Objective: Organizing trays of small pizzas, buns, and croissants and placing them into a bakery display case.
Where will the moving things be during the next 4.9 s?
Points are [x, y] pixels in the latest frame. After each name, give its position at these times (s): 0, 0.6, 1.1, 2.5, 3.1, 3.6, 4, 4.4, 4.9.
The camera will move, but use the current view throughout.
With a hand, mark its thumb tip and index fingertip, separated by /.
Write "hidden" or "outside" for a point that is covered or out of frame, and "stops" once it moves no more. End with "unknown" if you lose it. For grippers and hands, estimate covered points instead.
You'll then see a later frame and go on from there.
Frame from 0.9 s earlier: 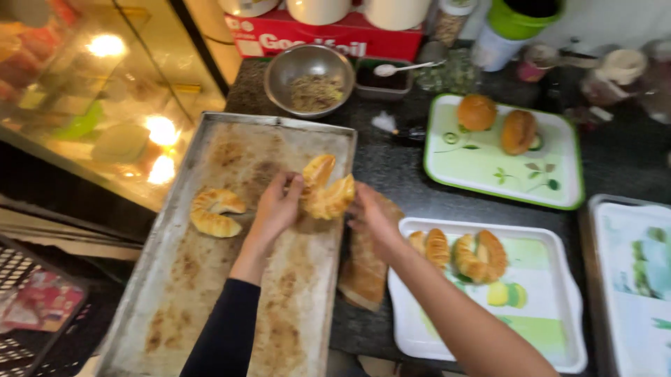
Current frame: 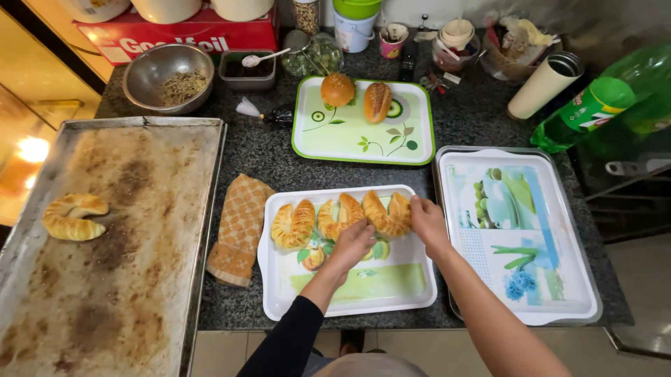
golden croissant: [387, 215] [306, 189] stops
golden curled croissant: [73, 217] [73, 217] [59, 205] [236, 204] [259, 234] [174, 317] stops
left hand: [370, 228]/[365, 222] [340, 228]/[343, 222] [23, 202]/[34, 197] [208, 225]/[215, 216] [242, 251]/[240, 246] [138, 372]/[144, 345] outside unknown
right hand: [413, 196]/[410, 204] [363, 172]/[359, 175] [139, 188]/[135, 207] [258, 171]/[252, 182] [283, 200]/[280, 205] [178, 281]/[172, 290] outside unknown

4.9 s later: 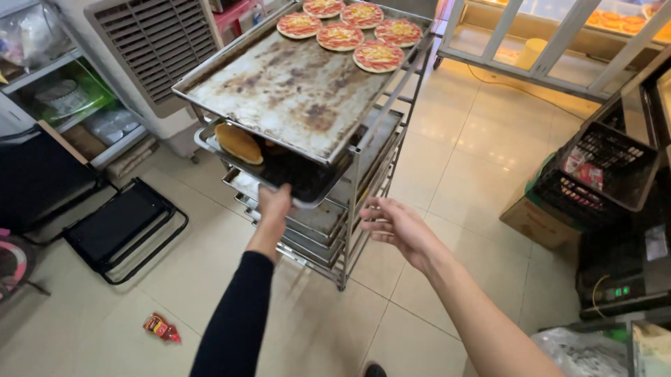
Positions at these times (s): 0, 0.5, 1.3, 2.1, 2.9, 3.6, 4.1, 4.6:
golden curled croissant: outside outside outside outside outside outside outside [667, 294]
ridged horseshoe croissant: hidden [314, 146] [319, 147] [369, 177] outside outside outside outside
small dark metal baking tray: [281, 168] [293, 163] [250, 121] [250, 121] hidden hidden hidden hidden
left hand: [288, 185]/[283, 179] [256, 165]/[252, 158] [325, 155]/[316, 132] [356, 196]/[360, 136] outside outside [649, 313]/[631, 303] [628, 242]/[610, 244]
right hand: [383, 199]/[367, 203] [346, 174]/[349, 172] [337, 165]/[344, 164] [386, 176]/[380, 175] outside outside outside outside

